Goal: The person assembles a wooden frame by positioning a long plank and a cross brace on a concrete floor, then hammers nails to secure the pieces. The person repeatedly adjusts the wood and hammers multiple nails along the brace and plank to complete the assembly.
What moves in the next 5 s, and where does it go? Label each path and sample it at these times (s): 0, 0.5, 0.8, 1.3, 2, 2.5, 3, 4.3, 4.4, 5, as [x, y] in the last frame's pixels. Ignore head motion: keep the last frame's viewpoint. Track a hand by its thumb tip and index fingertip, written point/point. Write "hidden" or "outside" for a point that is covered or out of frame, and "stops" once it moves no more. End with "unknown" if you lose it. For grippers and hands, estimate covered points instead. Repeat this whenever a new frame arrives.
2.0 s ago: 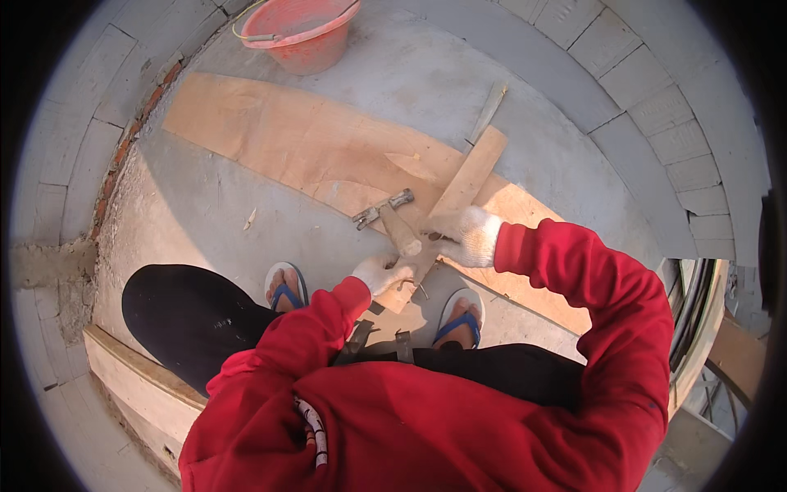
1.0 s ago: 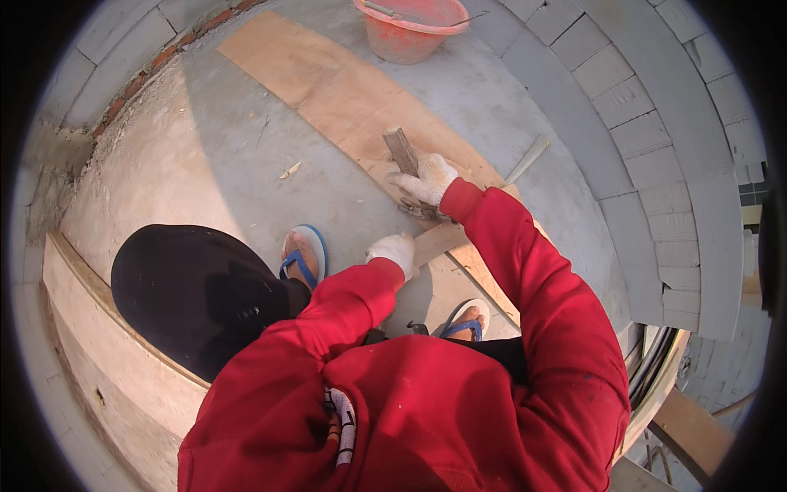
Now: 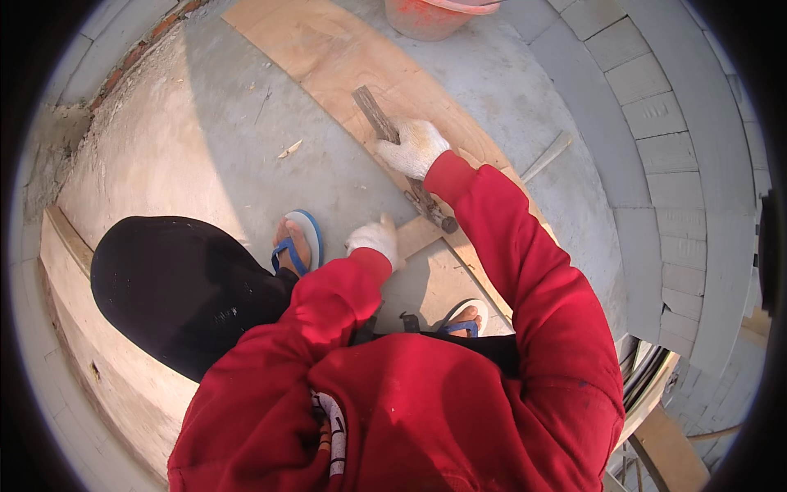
claw hammer with wooden handle: [406, 166] [391, 158] [488, 239] [499, 262] [596, 332] [556, 338] [556, 331] [518, 336] [518, 345] [501, 391]
short wooden batten with nails: [424, 230] [431, 228] [443, 218] stops
long plywood plank: [400, 105] [400, 105] [400, 105] [400, 105] [400, 105] [400, 105] [400, 105] [449, 177] [456, 177] [483, 233]
left hand: [406, 264]/[377, 222] [422, 243]/[389, 195] [414, 240]/[385, 197] [401, 224]/[407, 188] [502, 76]/[500, 66] [467, 223]/[469, 217] outside [376, 167]/[377, 169] [382, 165]/[383, 166] [384, 183]/[385, 181]
right hand: [381, 145]/[387, 136] [332, 119]/[346, 130] [470, 302]/[480, 297] [475, 303]/[483, 301] [586, 340]/[581, 340] [542, 342]/[540, 341] [548, 328]/[544, 339] [513, 333]/[518, 343] [515, 338]/[520, 344] [537, 376]/[533, 378]

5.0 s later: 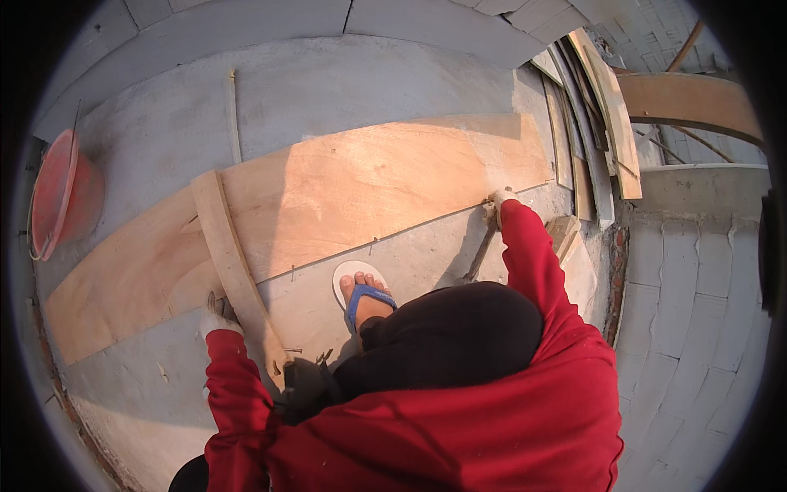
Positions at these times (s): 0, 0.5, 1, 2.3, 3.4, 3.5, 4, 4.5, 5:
claw hammer with wooden handle: [483, 242] [488, 216] [468, 197] [219, 258] [202, 274] [200, 277] [264, 279] [284, 271] [260, 284]
short wooden batten with nails: [234, 271] [234, 271] [186, 273] [284, 244] [283, 253] [284, 252] [291, 249] [274, 260] [274, 260]
long plywood plank: [289, 207] [243, 227] [232, 211] [233, 201] stops
left hand: [206, 299]/[208, 290] [194, 300]/[204, 303] [228, 305]/[184, 310] [307, 279]/[275, 276] [307, 284]/[264, 272] [297, 267]/[245, 261] [273, 268]/[244, 259] [259, 278]/[235, 249] [148, 245]/[144, 238]
right hand: [491, 195]/[491, 199] [471, 199]/[481, 193] [455, 176]/[460, 180] [146, 279]/[163, 268] [144, 298]/[165, 282] [136, 298]/[162, 286] [337, 356]/[313, 342] [359, 311]/[348, 307] [316, 325]/[292, 315]

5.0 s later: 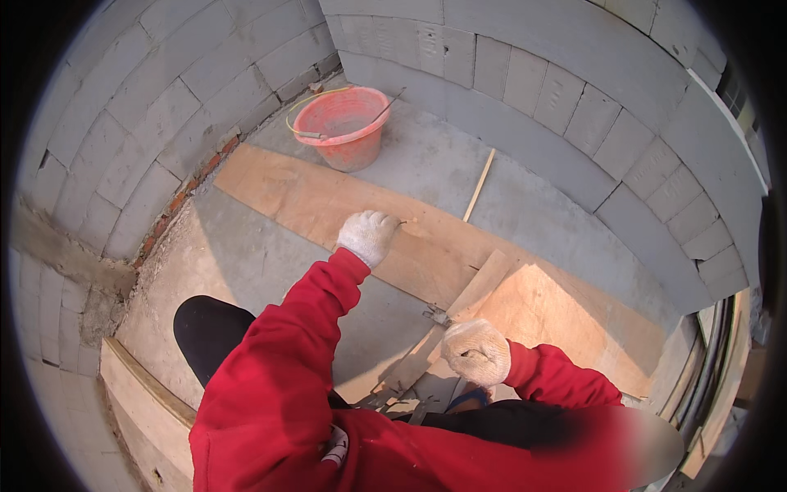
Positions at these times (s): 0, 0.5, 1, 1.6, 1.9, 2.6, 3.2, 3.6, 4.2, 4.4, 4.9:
claw hammer with wooden handle: [451, 328] [552, 335] [572, 372] [592, 353] [597, 329] [554, 366] [554, 376] [554, 367] [560, 357] [504, 363] [514, 348]
short wooden batten with nails: [443, 327] [449, 319] [477, 293] [481, 288] [473, 271] [489, 318] [492, 317] [487, 321] [492, 309] [486, 307] [494, 312]
left hand: [394, 229]/[395, 222] [444, 341]/[426, 287] [431, 305]/[455, 274] [489, 273]/[497, 292] [470, 255]/[480, 284] [485, 303]/[502, 325] [483, 305]/[499, 326] [479, 308]/[496, 331] [518, 324]/[542, 309] [517, 318]/[536, 306] [500, 341]/[512, 348]
right hand: [455, 382]/[446, 363] [591, 327]/[580, 315] [603, 344]/[595, 344] [673, 329]/[644, 336] [681, 283]/[652, 299] [666, 327]/[637, 339] [656, 333]/[632, 344] [658, 332]/[635, 342] [659, 357]/[636, 360] [519, 409]/[517, 404] [483, 391]/[475, 382]

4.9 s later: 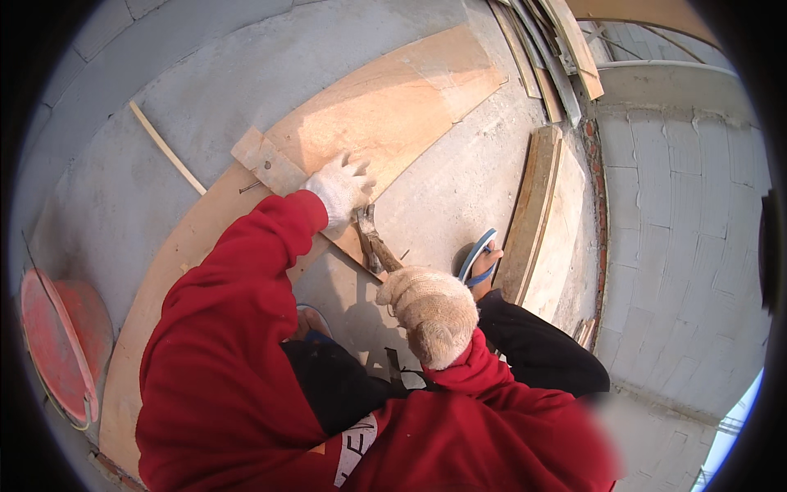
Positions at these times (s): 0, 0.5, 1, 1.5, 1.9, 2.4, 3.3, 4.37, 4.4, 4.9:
claw hammer with wooden handle: [389, 260] [358, 279] [497, 184] [563, 161] [477, 132] [454, 120] [473, 159] [476, 171] [478, 169] [548, 195]
short wooden batten with nails: [322, 207] [288, 263] [320, 212] [367, 127] [427, 149] [431, 153] [430, 147] [432, 168] [432, 168] [439, 157]
right hand: [424, 330]/[401, 302] [423, 260]/[417, 273] [619, 51]/[613, 115] [665, 149]/[654, 163] [517, 64]/[520, 77] [490, 51]/[491, 60] [482, 203]/[486, 184] [525, 165]/[513, 174] [527, 163]/[514, 173] [600, 200]/[587, 203]

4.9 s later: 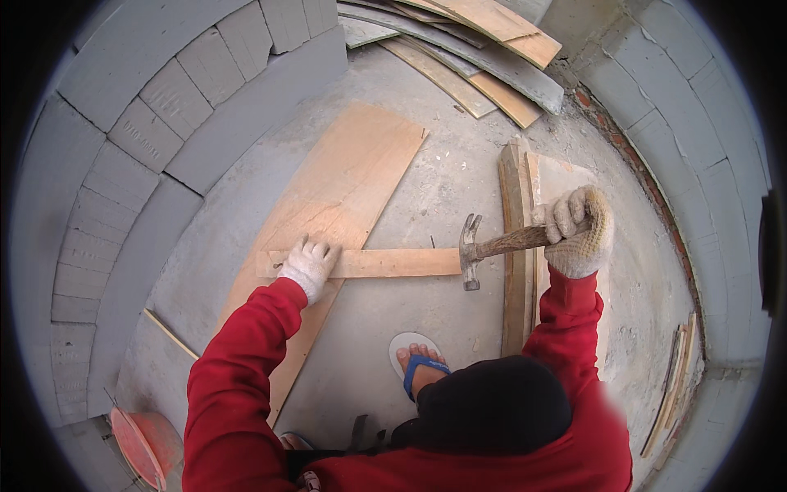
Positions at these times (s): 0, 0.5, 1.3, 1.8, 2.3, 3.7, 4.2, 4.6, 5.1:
claw hammer with wooden handle: [513, 241] [467, 120] [445, 109] [451, 161] [413, 240] [439, 270] [426, 275] [415, 283] [420, 303]
short wooden batten with nails: [366, 263] [399, 157] [395, 160] [396, 164] [390, 159] [390, 159] [390, 159] [390, 159] [411, 150]
left hand: [326, 279]/[333, 246] [368, 176]/[373, 149] [394, 173]/[381, 150] [392, 175]/[380, 150] [363, 223]/[376, 208] [198, 426]/[190, 415] [233, 423]/[227, 418] [138, 451]/[126, 459] [256, 485]/[270, 481]
right hand: [600, 194]/[581, 213] [490, 36]/[491, 50] [450, 31]/[451, 38] [462, 187]/[464, 165] [483, 258]/[466, 230] [372, 305]/[387, 294] [377, 318]/[380, 301] [363, 303]/[369, 289] [429, 159]/[423, 134]

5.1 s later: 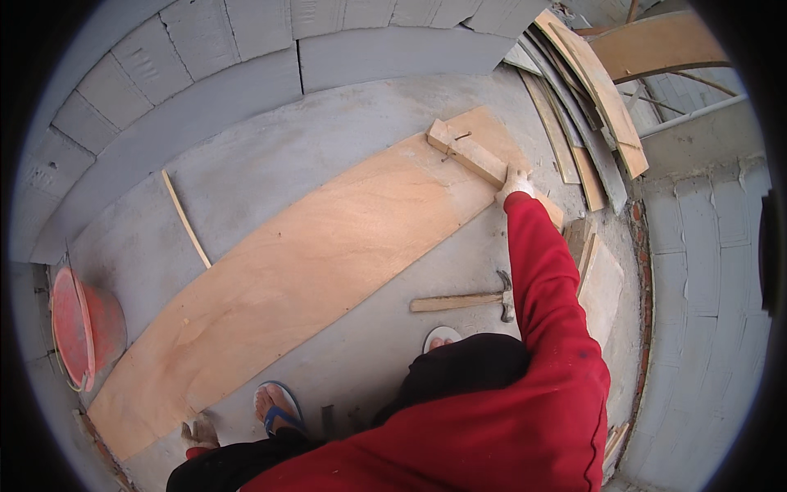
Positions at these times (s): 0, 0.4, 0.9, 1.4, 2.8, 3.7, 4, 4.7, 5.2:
short wooden batten with nails: [496, 171] [396, 81] [310, 147] [310, 147] [310, 147] [310, 147] [310, 147] hidden hidden
long plywood plank: [301, 271] [273, 289] [259, 303] [232, 281] [491, 444] [658, 434] [644, 372] [583, 126] [547, 65]
left hand: [180, 423]/[193, 422] [179, 408]/[203, 413] [183, 408]/[199, 402] [176, 393]/[190, 386] outside unknown
right hand: [509, 188]/[514, 165] [417, 101]/[425, 60] [343, 315]/[291, 289] [318, 295]/[290, 290] [743, 367]/[729, 358] unknown

